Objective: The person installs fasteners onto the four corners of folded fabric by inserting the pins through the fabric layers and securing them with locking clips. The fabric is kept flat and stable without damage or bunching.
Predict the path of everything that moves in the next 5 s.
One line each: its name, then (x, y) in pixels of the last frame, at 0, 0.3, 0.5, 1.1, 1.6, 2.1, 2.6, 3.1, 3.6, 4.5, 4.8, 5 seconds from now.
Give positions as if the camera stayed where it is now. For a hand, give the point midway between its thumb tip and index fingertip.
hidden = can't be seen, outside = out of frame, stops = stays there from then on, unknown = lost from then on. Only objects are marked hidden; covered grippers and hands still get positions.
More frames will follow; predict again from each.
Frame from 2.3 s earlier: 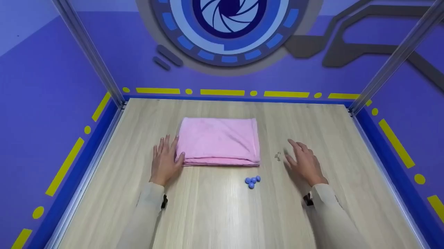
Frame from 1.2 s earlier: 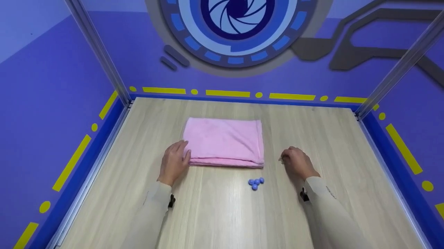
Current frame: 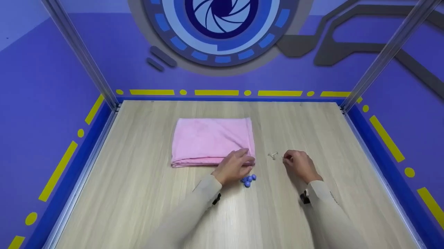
small metal pin: (283, 159) (284, 160) (285, 160) (281, 157) (273, 148) (258, 143) (250, 141) (246, 140) (245, 140) hidden hidden hidden
left hand: (254, 166) (257, 169) (257, 169) (255, 162) (249, 152) (246, 149) stops
right hand: (286, 162) (287, 163) (287, 163) (285, 159) (276, 152) (261, 143) (251, 139) (248, 140) (247, 141) stops

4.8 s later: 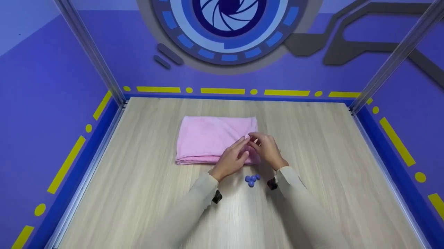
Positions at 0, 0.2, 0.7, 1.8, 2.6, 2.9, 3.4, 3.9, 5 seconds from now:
blue locking clip: (248, 178) (248, 178) (248, 178) (248, 178) (245, 175) (240, 166) (231, 149) (232, 144) (238, 137)
left hand: (251, 147) (251, 148) (250, 149) (253, 181) (249, 177) (245, 168) (236, 151) (236, 145) (242, 140)

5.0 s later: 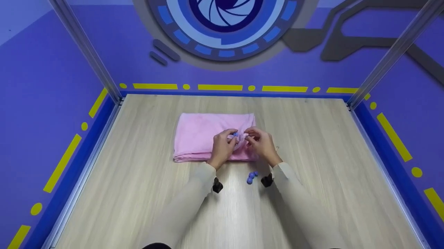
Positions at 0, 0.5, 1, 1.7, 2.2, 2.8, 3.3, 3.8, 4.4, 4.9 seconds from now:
left hand: (240, 137) (240, 137) (241, 136) (240, 135) (240, 135) (241, 136) (243, 144) (243, 145) (231, 128) (220, 122)
right hand: (248, 138) (247, 138) (247, 139) (246, 137) (246, 136) (245, 137) (245, 136) (245, 137) (257, 135) (265, 139)

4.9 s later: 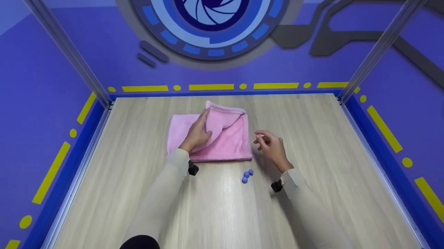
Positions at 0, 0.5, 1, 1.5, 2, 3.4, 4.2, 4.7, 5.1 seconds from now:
left hand: (212, 123) (203, 123) (201, 128) (201, 131) (201, 132) (194, 148) (192, 153) (203, 153) (224, 154)
right hand: (258, 138) (261, 140) (264, 143) (265, 144) (266, 144) (272, 149) (272, 149) (277, 146) (280, 148)

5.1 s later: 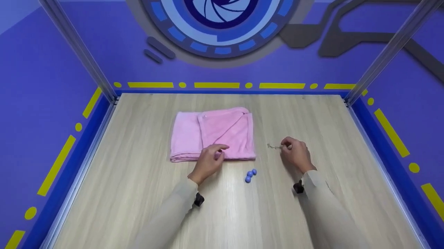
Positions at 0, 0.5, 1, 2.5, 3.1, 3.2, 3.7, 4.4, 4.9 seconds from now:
small metal pin: (279, 147) (275, 147) (274, 147) (284, 148) (284, 149) (283, 149) (278, 146) (261, 140) (248, 139)
left hand: (228, 153) (231, 154) (233, 155) (251, 156) (250, 152) (249, 150) (242, 142) (239, 139) (239, 137)
right hand: (284, 148) (278, 147) (277, 148) (289, 151) (288, 150) (287, 150) (281, 148) (263, 140) (253, 136)

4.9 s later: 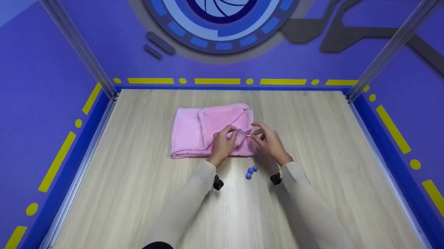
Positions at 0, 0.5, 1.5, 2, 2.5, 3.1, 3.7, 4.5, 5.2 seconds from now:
blue locking clip: (255, 168) (255, 168) (255, 168) (255, 168) (255, 168) (255, 168) (244, 153) (230, 134) (235, 135)
left hand: (239, 134) (239, 133) (241, 134) (242, 135) (243, 141) (257, 172) (258, 164) (236, 133) (238, 136)
right hand: (254, 133) (248, 134) (243, 135) (243, 137) (245, 140) (248, 143) (248, 142) stops

